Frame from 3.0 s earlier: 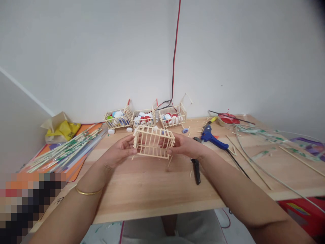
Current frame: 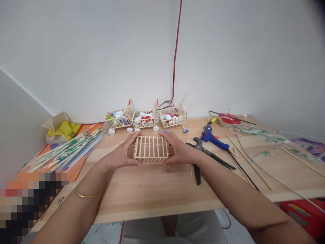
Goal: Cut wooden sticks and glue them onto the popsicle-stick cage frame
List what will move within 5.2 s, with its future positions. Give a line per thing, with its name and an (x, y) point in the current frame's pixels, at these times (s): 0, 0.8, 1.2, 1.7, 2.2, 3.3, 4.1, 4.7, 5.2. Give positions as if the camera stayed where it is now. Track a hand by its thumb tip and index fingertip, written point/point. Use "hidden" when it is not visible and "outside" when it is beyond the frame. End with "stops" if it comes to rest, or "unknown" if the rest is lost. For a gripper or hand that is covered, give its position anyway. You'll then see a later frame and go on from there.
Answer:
wooden stick cage frame: (151, 149) (151, 149) (152, 148) (151, 142) (149, 140) (142, 147) (151, 135) (150, 139) (144, 146)
left hand: (141, 165)/(141, 131) (141, 160)/(141, 131) (141, 160)/(139, 130) (135, 139)/(136, 135) (129, 133)/(131, 136) unknown
right hand: (164, 166)/(159, 133) (164, 164)/(158, 135) (163, 162)/(158, 134) (163, 157)/(160, 129) (164, 155)/(161, 128) (155, 161)/(148, 144) (166, 138)/(154, 142) (164, 142)/(152, 147) (157, 153)/(147, 150)

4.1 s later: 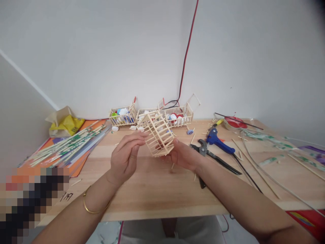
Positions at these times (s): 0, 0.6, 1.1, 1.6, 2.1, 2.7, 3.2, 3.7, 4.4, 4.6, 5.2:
wooden stick cage frame: (158, 135) (156, 138) (150, 145) (148, 149) (148, 150) (145, 155) (147, 149) (150, 144) (152, 141) stops
left hand: (137, 146)/(147, 144) (142, 139)/(143, 134) (145, 141)/(148, 134) (150, 145)/(149, 145) (145, 140)/(147, 140) (148, 141)/(144, 142) (151, 143)/(147, 145) (151, 145)/(151, 140) (143, 143)/(142, 144) (140, 146)/(142, 144) (144, 144)/(148, 142)
right hand: (173, 139)/(160, 142) (170, 143)/(157, 147) (163, 153)/(151, 150) (162, 157)/(151, 153) (160, 160)/(149, 153) (156, 169)/(146, 156) (160, 160)/(149, 152) (162, 154)/(150, 150) (161, 151)/(153, 145) (161, 151)/(157, 140) (159, 154)/(157, 141)

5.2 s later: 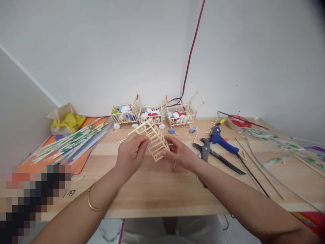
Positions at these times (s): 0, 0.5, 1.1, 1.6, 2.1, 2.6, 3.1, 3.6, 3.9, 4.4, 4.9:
wooden stick cage frame: (154, 140) (166, 125) (171, 123) (164, 132) (162, 134) (178, 117) (182, 111) (163, 129) (161, 138) stops
left hand: (147, 142)/(151, 141) (141, 137)/(141, 141) (148, 143)/(145, 150) (151, 141)/(150, 146) (155, 143)/(155, 144) (147, 141)/(143, 141) (152, 149)/(150, 151) (126, 129)/(121, 130) (122, 128)/(119, 124) (118, 129)/(115, 124) (134, 145)/(138, 143)
right hand: (162, 152)/(159, 140) (174, 135)/(167, 132) (190, 126)/(170, 135) (186, 137)/(165, 139) (186, 137)/(163, 143) (202, 126)/(173, 130) (205, 123)/(179, 122) (173, 146)/(177, 120) (171, 152)/(169, 128) (172, 150)/(169, 130) (172, 150)/(169, 130)

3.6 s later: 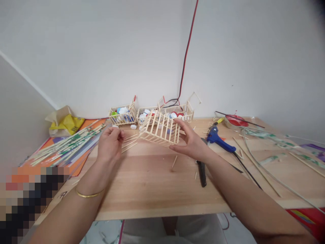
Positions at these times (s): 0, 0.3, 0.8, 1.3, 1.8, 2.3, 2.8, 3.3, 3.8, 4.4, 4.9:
wooden stick cage frame: (160, 129) (158, 138) (159, 140) (159, 138) (156, 139) (156, 140) (156, 140) (151, 142) (156, 138) stops
left hand: (124, 131)/(119, 132) (119, 130)/(116, 125) (116, 130)/(112, 125) (130, 146)/(135, 144) (135, 132)/(135, 129) (126, 128)/(125, 142) (145, 144)/(139, 154) (164, 161)/(154, 168) (164, 169)/(155, 172) (142, 149)/(149, 152) (128, 127)/(128, 131)
right hand: (171, 147)/(173, 120) (169, 153)/(167, 128) (170, 150)/(166, 130) (170, 150)/(166, 130) (171, 150)/(166, 128) (170, 151)/(165, 128) (166, 154)/(164, 130) (162, 161)/(160, 139) (160, 173)/(152, 162) (182, 146)/(183, 160) (177, 217)/(181, 217)

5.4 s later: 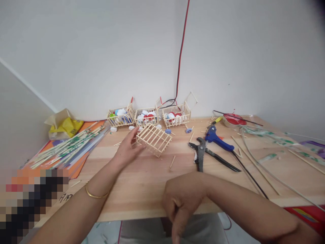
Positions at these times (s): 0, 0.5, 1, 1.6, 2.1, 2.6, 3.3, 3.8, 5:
wooden stick cage frame: (154, 140) (155, 138) (154, 138) (151, 140) (153, 142) (154, 142) (153, 153) (150, 147) (154, 142)
left hand: (146, 145)/(140, 128) (146, 143)/(141, 130) (147, 145)/(139, 131) (140, 138)/(142, 131) (134, 132)/(149, 143) (135, 134)/(150, 150) (147, 143)/(151, 137) (141, 136)/(149, 133) (125, 142)/(126, 145)
right hand: outside/(182, 229) (168, 145)/(171, 125) (164, 151)/(166, 127) (168, 140)/(165, 130) (170, 135)/(167, 131) (173, 132)/(167, 132) (169, 136)/(164, 136) (164, 155)/(161, 150) (166, 149)/(163, 141)

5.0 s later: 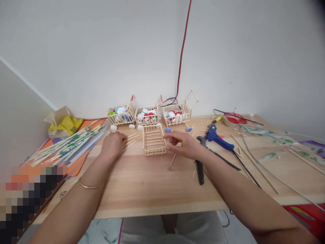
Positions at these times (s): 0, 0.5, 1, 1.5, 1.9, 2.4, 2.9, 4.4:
short wooden stick: hidden (130, 136) (158, 144) (178, 120) (172, 122) (164, 130) (157, 137) (155, 143)
left hand: (125, 140)/(126, 144) (126, 131)/(128, 130) (153, 152)/(155, 146) (150, 148)/(152, 147) (143, 137)/(144, 136) (144, 141)/(144, 141) (141, 138)/(139, 147) (147, 145)/(151, 143)
right hand: (166, 148)/(163, 139) (171, 135)/(169, 131) (169, 144)/(167, 144) (185, 124)/(183, 121) (179, 127)/(178, 125) (173, 132)/(171, 131) (168, 137)/(166, 136) (165, 145)/(160, 144)

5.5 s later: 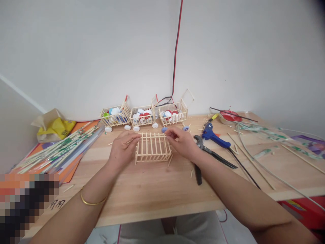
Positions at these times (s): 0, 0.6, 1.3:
left hand: (139, 138)/(142, 138) (141, 139)/(141, 140) (139, 144)/(140, 145)

